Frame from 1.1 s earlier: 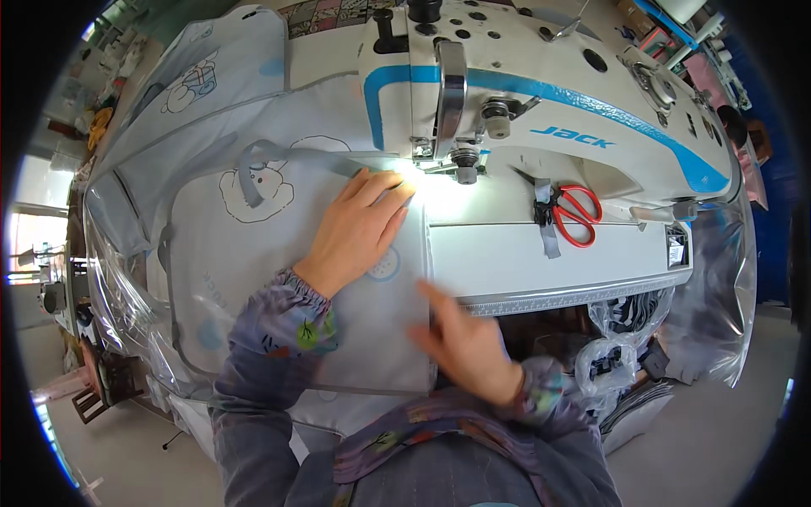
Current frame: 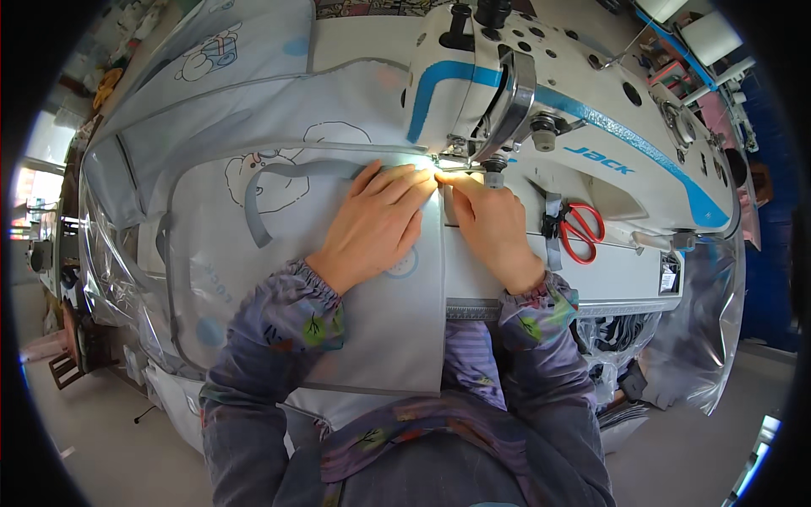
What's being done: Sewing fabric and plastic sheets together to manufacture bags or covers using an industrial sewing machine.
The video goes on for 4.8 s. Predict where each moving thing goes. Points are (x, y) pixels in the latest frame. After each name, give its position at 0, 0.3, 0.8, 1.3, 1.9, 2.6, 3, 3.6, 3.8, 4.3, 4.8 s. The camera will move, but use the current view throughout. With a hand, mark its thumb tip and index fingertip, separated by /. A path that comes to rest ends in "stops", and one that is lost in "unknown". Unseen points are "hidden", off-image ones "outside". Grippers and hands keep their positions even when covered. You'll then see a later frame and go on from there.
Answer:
gray printed fabric cover with clear plastic panels: (291, 241) (293, 237) (309, 241) (297, 223) (290, 248) (296, 211) (293, 199) (279, 215) (286, 209) (281, 191) (277, 160)
left hand: (416, 213)/(431, 185) (419, 202)/(428, 177) (200, 237)/(191, 241) (136, 302)/(143, 295) (167, 291)/(164, 286) (33, 206)/(39, 211) unknown
right hand: (456, 194)/(446, 177) (458, 195)/(450, 182) (455, 283)/(424, 248) (425, 287)/(418, 256) (442, 266)/(428, 246) (435, 283)/(424, 250) (443, 272)/(423, 232) (447, 246)/(430, 219) (449, 244)/(431, 215) (453, 281)/(424, 243) (419, 255)/(407, 212)

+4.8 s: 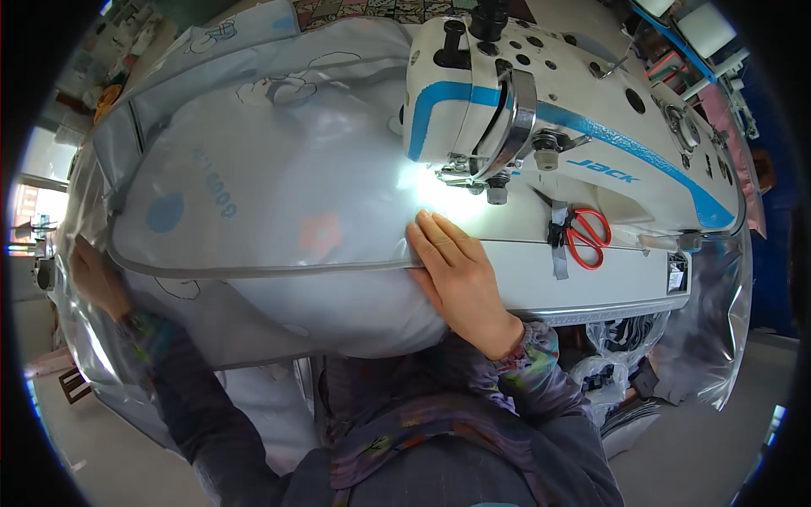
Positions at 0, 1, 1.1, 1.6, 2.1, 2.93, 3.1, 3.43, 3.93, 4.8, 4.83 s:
gray printed fabric cover with clear plastic panels: (279, 177) (269, 178) (271, 173) (273, 178) (277, 170) (275, 177) (275, 172) (275, 158) (274, 151) (268, 146) (267, 144)
left hand: (77, 235)/(85, 243) (365, 141)/(365, 134) (398, 214)/(400, 202) (427, 221)/(420, 211) (411, 226)/(424, 218) (412, 248)/(436, 220) (412, 240)/(436, 214) (418, 216)/(435, 194) (421, 212)/(424, 192) (330, 331)/(355, 308) (330, 328)/(354, 306)
right hand: (426, 268)/(412, 226) (453, 237)/(441, 211) (455, 215)/(441, 197) (469, 236)/(467, 235) (431, 340)/(435, 296) (468, 230)/(444, 209) (468, 223)/(445, 204) (462, 205)/(453, 196) (460, 212)/(446, 194) stops

